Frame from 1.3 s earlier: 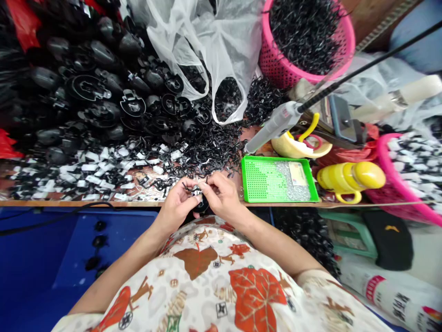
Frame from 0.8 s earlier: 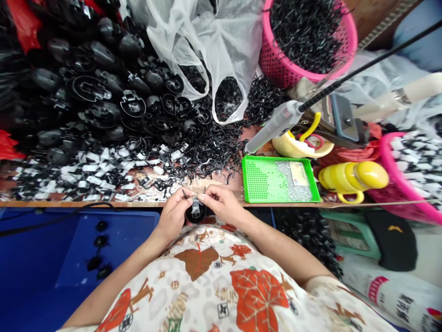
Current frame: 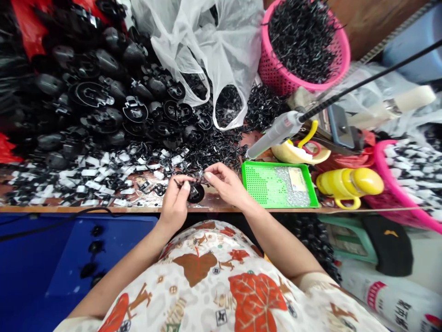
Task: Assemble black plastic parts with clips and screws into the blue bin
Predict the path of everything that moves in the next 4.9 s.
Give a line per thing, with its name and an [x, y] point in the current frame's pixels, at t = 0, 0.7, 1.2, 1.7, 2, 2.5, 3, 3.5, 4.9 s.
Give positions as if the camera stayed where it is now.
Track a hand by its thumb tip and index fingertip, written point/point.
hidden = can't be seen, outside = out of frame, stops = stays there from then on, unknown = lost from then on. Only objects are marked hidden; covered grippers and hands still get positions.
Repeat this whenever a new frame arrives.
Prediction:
round black plastic base: [195, 193] [193, 202] [195, 200] [194, 201] [187, 198] [179, 199] [180, 199] [182, 199] [186, 197]
small black clip: [202, 175] [193, 193] [195, 192] [194, 192] [189, 190] hidden hidden hidden hidden
left hand: [187, 182]/[191, 179] [194, 183]/[191, 185] [195, 186]/[192, 188] [194, 184]/[194, 186] [185, 182]/[186, 186] [177, 184]/[177, 186] [175, 184]/[177, 187] [180, 186]/[181, 188] [189, 194]/[187, 188]
right hand: [204, 176]/[205, 178] [195, 206]/[195, 208] [199, 191]/[204, 195] [194, 194]/[202, 197] [201, 191]/[196, 190] [216, 160]/[211, 160] [220, 149]/[221, 150] [217, 181]/[216, 170] [207, 191]/[202, 174]

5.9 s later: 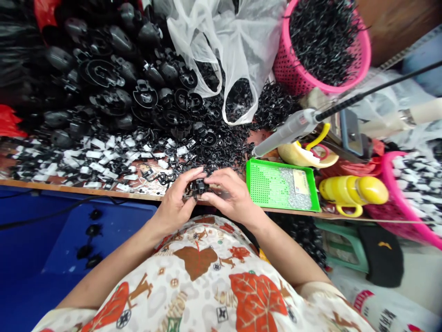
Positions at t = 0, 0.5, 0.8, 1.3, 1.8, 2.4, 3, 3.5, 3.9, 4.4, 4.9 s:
round black plastic base: [196, 189] [198, 188] [201, 191] [200, 187] [204, 193] [211, 183] [242, 193] [238, 186] [239, 186] [236, 186] [235, 187]
grey electric screwdriver: [286, 132] [286, 132] [286, 132] [286, 132] [286, 132] [286, 132] [305, 135] [297, 137] [351, 155] [319, 164] [295, 169]
black plastic cover piece: [200, 185] [200, 184] [203, 186] [200, 184] [204, 191] [211, 179] [241, 189] [237, 183] stops
left hand: [199, 197]/[201, 171] [203, 194]/[204, 176] [210, 194]/[209, 183] [204, 195]/[203, 167] [209, 200]/[209, 191] [216, 180]/[209, 169] [253, 190]/[238, 184] [248, 182]/[235, 178] [247, 182]/[234, 177] [247, 183]/[235, 179] [246, 186]/[233, 181]
right hand: [203, 195]/[203, 184] [209, 189]/[207, 182] [208, 176]/[213, 182] [204, 197]/[205, 188] [211, 194]/[211, 194] [305, 148]/[294, 140] [280, 140]/[284, 132] [271, 139]/[273, 137] [304, 152]/[303, 136] [275, 167]/[271, 155] [255, 174]/[255, 169]

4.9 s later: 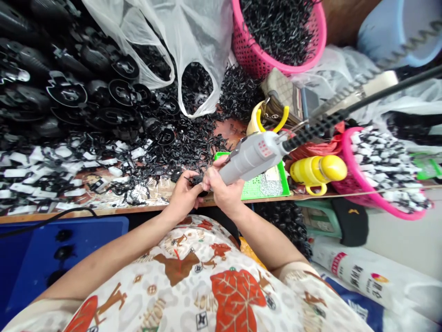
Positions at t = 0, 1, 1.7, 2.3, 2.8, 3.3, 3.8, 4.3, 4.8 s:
round black plastic base: [199, 184] [208, 185] [209, 189] [213, 185] [213, 182] [207, 184] [197, 194] hidden hidden
grey electric screwdriver: [249, 160] [250, 128] [259, 141] [280, 129] [269, 130] [266, 141] [258, 137] [230, 149] [257, 150]
black plastic cover piece: [198, 182] [207, 187] [207, 189] [207, 187] [208, 183] [207, 184] [206, 190] hidden hidden
left hand: [209, 182]/[199, 179] [206, 174]/[205, 178] [209, 177]/[205, 181] [210, 174]/[206, 179] [219, 188]/[208, 178] [219, 189]/[209, 177] [214, 194]/[208, 181] [112, 267]/[118, 249] [188, 201]/[190, 199]
right hand: [207, 170]/[212, 164] [219, 136]/[227, 128] [216, 153]/[221, 148] [247, 131]/[254, 128] [240, 133]/[246, 128] [218, 150]/[222, 143] [218, 148]/[222, 142] [199, 161]/[207, 151] [216, 157]/[224, 142]

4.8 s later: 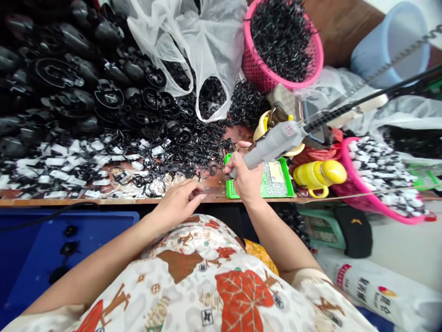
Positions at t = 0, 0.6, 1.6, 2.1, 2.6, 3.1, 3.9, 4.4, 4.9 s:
grey electric screwdriver: [269, 148] [272, 146] [267, 143] [262, 140] [257, 134] [256, 139] [251, 132] [253, 124] [256, 127]
left hand: [203, 195]/[204, 193] [217, 186]/[211, 187] [215, 189]/[215, 190] [216, 189]/[214, 189] [180, 178]/[177, 177] [181, 176]/[181, 177] [194, 185]/[187, 177] stops
right hand: [233, 153]/[239, 142] [234, 155]/[237, 147] [227, 154]/[230, 147] [224, 153]/[228, 145] [227, 143]/[232, 134] [229, 145]/[233, 138] [223, 151]/[235, 145] [226, 144]/[236, 136] [241, 147]/[260, 136]

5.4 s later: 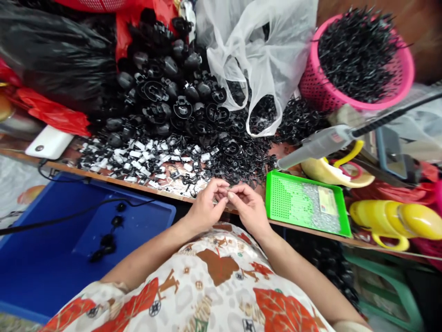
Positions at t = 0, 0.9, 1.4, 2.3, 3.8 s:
small white and black clip: [222, 195] [233, 189] [230, 191] [228, 189] [240, 194]
left hand: [224, 197]/[227, 186] [236, 190]/[232, 183] [230, 195]/[230, 186] [230, 195]/[230, 187] [226, 170]/[229, 162]
right hand: [228, 193]/[230, 193] [236, 188]/[235, 189] [235, 187]/[232, 186] [235, 190]/[234, 189] [236, 197]/[240, 191]

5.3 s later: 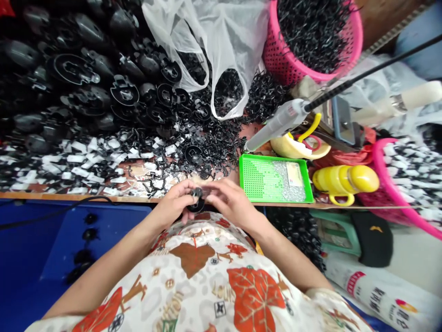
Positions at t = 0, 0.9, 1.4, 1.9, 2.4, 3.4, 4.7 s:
small white and black clip: [197, 194] [178, 183] [194, 181] [193, 179] [192, 183] [186, 183] [170, 177]
round black plastic base: [196, 200] [181, 189] [194, 189] [193, 185] [192, 189] [189, 190] [173, 184]
left hand: [201, 198]/[201, 192] [185, 184]/[178, 175] [197, 185]/[196, 176] [199, 185]/[195, 176] [200, 187]/[195, 180] [195, 184]/[187, 179] [176, 178]/[172, 174]
right hand: [208, 197]/[203, 185] [205, 180]/[203, 181] [207, 186]/[201, 182] [203, 182]/[196, 174] [202, 187]/[193, 180] [216, 145]/[216, 147] [184, 152]/[183, 153]

